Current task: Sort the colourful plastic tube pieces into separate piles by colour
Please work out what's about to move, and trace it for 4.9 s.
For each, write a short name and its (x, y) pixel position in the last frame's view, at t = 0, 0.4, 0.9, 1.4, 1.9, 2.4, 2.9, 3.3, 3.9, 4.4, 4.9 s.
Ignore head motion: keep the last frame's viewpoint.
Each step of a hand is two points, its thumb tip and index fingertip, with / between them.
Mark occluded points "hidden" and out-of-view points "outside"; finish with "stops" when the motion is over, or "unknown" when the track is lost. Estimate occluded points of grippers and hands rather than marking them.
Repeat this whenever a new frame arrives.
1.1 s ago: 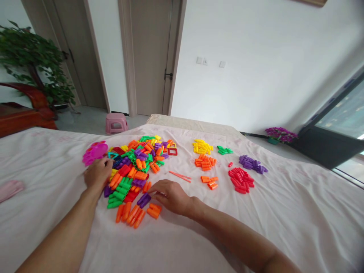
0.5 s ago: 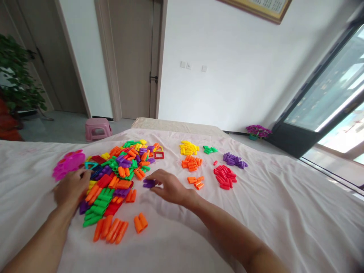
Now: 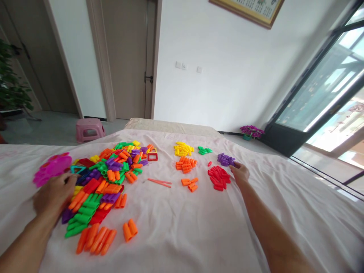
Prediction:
purple tube piece: (208, 172) (237, 165) hidden hidden hidden hidden hidden hidden hidden hidden hidden
orange double tube piece: (130, 230) (130, 230) (130, 230) (130, 230) (157, 183) (183, 179) (183, 182) stops
orange triple tube piece: (104, 241) (104, 241) (104, 241) (104, 241) (104, 241) (104, 241) (104, 241) (101, 241) (137, 200) (187, 162) (186, 166)

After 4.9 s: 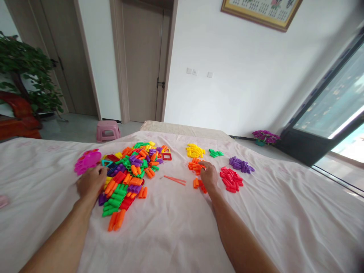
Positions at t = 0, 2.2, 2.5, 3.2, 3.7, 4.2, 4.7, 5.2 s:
long orange double tube piece: (117, 221) hidden (198, 162) hidden hidden hidden hidden hidden
orange double tube piece: (143, 193) (143, 193) (143, 193) (142, 193) (174, 168) (197, 164) hidden hidden

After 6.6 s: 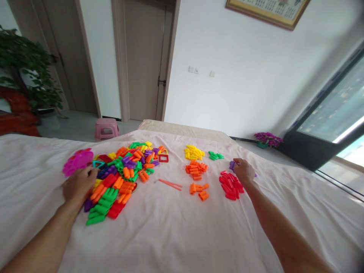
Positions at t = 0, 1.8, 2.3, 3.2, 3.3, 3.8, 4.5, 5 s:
orange tube piece: (127, 187) (205, 168) (200, 168) hidden hidden hidden hidden hidden
small orange tube piece: (124, 198) (124, 198) (124, 198) (129, 196) (144, 190) (192, 187) (195, 184) (196, 185)
left hand: (96, 169)/(95, 170) (96, 169)/(96, 170) (96, 168)/(96, 170) (96, 169)/(97, 171) (96, 168)/(96, 170) (95, 169)/(97, 171) (108, 211)/(107, 181) (146, 204)/(146, 182)
right hand: (236, 164)/(234, 160) (211, 169)/(207, 165) (206, 166)/(203, 159) (130, 201)/(124, 197) (145, 191)/(140, 186) (195, 186)/(192, 184) (194, 187)/(194, 182) (196, 184)/(194, 180)

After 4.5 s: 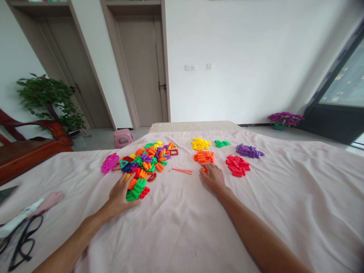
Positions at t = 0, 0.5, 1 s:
green tube piece: (133, 196) (134, 194) (155, 193)
left hand: (138, 194)/(133, 174) (165, 186)/(162, 170) (177, 163)/(179, 164)

